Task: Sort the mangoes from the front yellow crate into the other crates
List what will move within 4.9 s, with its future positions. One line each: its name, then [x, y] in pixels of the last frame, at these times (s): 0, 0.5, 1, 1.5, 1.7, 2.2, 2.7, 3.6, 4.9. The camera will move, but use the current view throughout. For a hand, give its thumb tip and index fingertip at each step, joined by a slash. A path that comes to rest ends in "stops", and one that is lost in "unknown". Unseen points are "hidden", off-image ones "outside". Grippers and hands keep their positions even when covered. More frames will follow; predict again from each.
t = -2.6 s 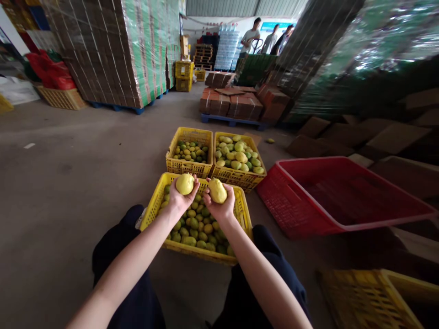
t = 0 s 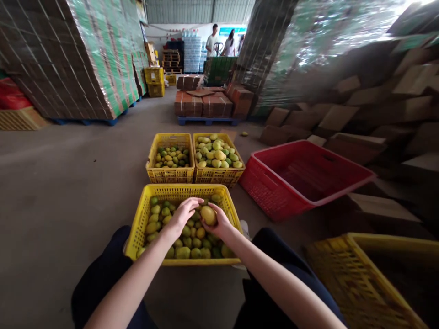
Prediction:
yellow-green mango: hidden hidden hidden hidden hidden hidden [246, 183] [255, 209] [210, 181]
left hand: [195, 201]/[202, 200] [196, 193]/[201, 198] [195, 206]/[196, 211] [195, 214]/[187, 210] [186, 210]/[177, 207] [152, 217]/[148, 212] [159, 236]/[158, 235] [174, 222]/[175, 216] [185, 193]/[176, 169]

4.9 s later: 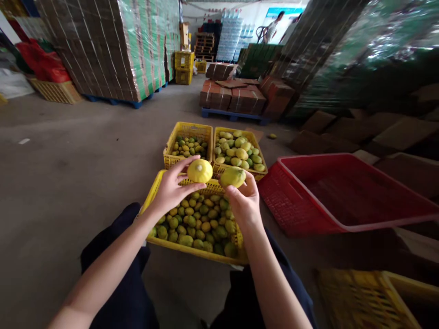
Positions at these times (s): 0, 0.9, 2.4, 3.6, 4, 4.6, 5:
yellow-green mango: [233, 177] [229, 186] [217, 195] [197, 188] [179, 180] [198, 194] [203, 200]
large yellow mango: [200, 171] [206, 182] [200, 189] [189, 203] [235, 194] [214, 202] [226, 203]
left hand: [204, 184]/[198, 158] [207, 188]/[206, 174] [199, 172]/[208, 180] unknown
right hand: [226, 186]/[237, 172] [229, 188]/[229, 179] [224, 177]/[215, 185] [182, 206]/[186, 189] [240, 184]/[229, 184] [225, 193]/[211, 193] [245, 192]/[233, 172]

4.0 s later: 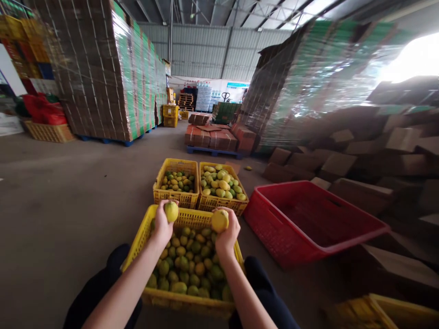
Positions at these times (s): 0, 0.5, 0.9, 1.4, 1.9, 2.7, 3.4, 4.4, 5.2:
yellow-green mango: [171, 211] [188, 224] [193, 228] [185, 213] [192, 229] [182, 212] [180, 217] [174, 213] [185, 211]
large yellow mango: [219, 220] [202, 230] [212, 229] [200, 218] [210, 229] [207, 217] [207, 220] [197, 217] [201, 216]
left hand: [171, 201]/[175, 202] [185, 208]/[192, 211] [188, 206]/[196, 198] [178, 205]/[185, 198] [183, 206]/[195, 199] [179, 205]/[187, 197] [179, 207]/[184, 202] [169, 209]/[177, 206] [187, 223]/[182, 200]
right hand: [222, 211]/[213, 212] [211, 220]/[199, 221] [226, 217]/[215, 201] [209, 220]/[206, 204] [226, 214]/[205, 206] [213, 211]/[207, 203] [205, 214]/[204, 209] [200, 216]/[199, 208] [205, 211]/[205, 204]

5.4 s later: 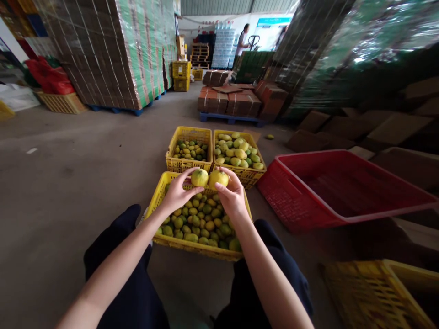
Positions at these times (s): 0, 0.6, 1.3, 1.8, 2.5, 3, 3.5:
yellow-green mango: [199, 178] [204, 209] hidden hidden hidden hidden hidden
large yellow mango: [218, 180] [240, 187] [243, 193] [253, 198] [255, 162] stops
left hand: [201, 189]/[198, 170] [212, 210]/[211, 209] [202, 191]/[203, 191] [199, 241]/[197, 246] [195, 246]/[195, 251] [198, 241]/[197, 247] [198, 237]/[196, 242]
right hand: [215, 184]/[223, 169] [244, 179]/[237, 175] [246, 185]/[240, 182] [251, 192]/[249, 192] [256, 159]/[253, 158] [254, 164]/[254, 162] [220, 217]/[218, 210]

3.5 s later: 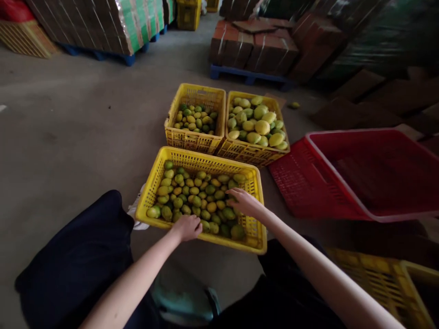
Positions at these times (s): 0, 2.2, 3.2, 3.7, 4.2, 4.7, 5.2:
large green mango: hidden [264, 224] [270, 193] [299, 215] [264, 197] [247, 193] [240, 182]
small pale yellow mango: hidden [166, 203] [239, 173] [262, 208] [239, 175] [222, 185] [216, 178]
left hand: [199, 224]/[196, 227] [183, 194]/[177, 197] [253, 195]/[240, 166] [277, 237]/[264, 195] [248, 184]/[239, 162] [231, 168]/[228, 180] [213, 167]/[228, 172]
right hand: [226, 204]/[224, 195] [270, 202]/[261, 203] [301, 174]/[273, 175] [345, 216]/[302, 196] [285, 189]/[287, 182] [252, 176]/[247, 180] [245, 177]/[240, 171]

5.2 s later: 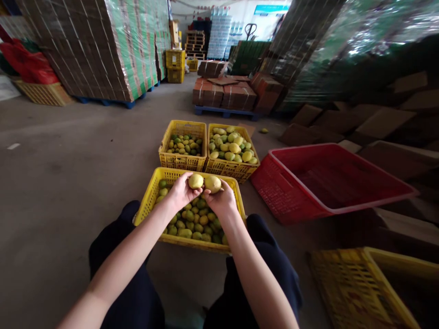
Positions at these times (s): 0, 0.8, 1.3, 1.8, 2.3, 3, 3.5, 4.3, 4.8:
large green mango: [213, 184] [207, 174] [195, 182] [185, 184] [204, 182] [201, 185] [203, 190] [208, 185] [210, 188]
small pale yellow mango: [195, 181] [189, 173] [178, 179] [170, 180] [174, 177] [176, 185] [181, 180] [188, 173] [176, 176]
left hand: [193, 173]/[202, 176] [183, 160]/[189, 167] [169, 160]/[176, 165] [165, 171]/[169, 169] [174, 165]/[174, 169] [171, 175]/[181, 177] unknown
right hand: [217, 180]/[212, 176] [199, 179]/[210, 166] [190, 191]/[197, 174] [187, 184]/[191, 181] [208, 173]/[205, 175] [206, 172]/[202, 179] [209, 176]/[199, 182] [215, 175]/[206, 176] [215, 171]/[206, 179]

